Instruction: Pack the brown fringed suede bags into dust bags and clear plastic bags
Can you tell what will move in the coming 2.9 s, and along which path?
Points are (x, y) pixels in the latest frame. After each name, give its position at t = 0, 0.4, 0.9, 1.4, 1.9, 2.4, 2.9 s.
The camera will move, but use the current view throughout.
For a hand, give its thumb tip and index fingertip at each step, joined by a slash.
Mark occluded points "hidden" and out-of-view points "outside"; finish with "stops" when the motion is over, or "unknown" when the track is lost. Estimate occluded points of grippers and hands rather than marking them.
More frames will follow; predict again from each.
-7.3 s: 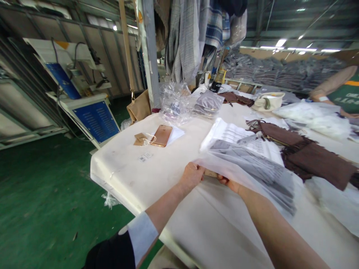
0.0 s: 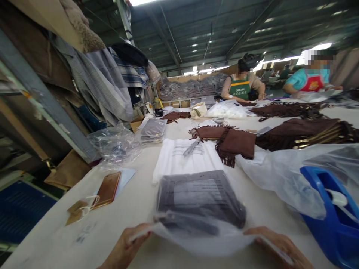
translucent dust bag with suede bag inside: (197, 203) (197, 217) (199, 214) (197, 212) (194, 207) (196, 211) (198, 215)
left hand: (149, 234)/(155, 230) (142, 222)/(152, 218) (174, 217)/(177, 198) (190, 218)/(194, 200) (188, 215)/(193, 202) unknown

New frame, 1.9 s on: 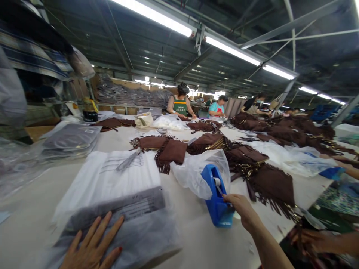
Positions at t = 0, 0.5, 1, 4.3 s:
translucent dust bag with suede bag inside: (121, 230) (121, 234) (122, 238) (109, 242)
strip of clear tape: (222, 194) (232, 214) hidden hidden
right hand: (223, 191)/(223, 201) (232, 222)/(228, 227) unknown

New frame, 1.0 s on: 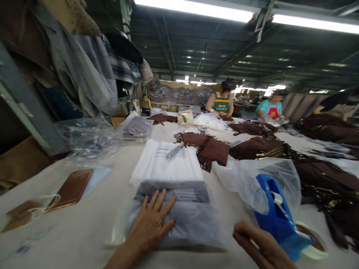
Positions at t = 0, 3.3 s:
left hand: (171, 219)/(175, 199) (139, 210)/(145, 197)

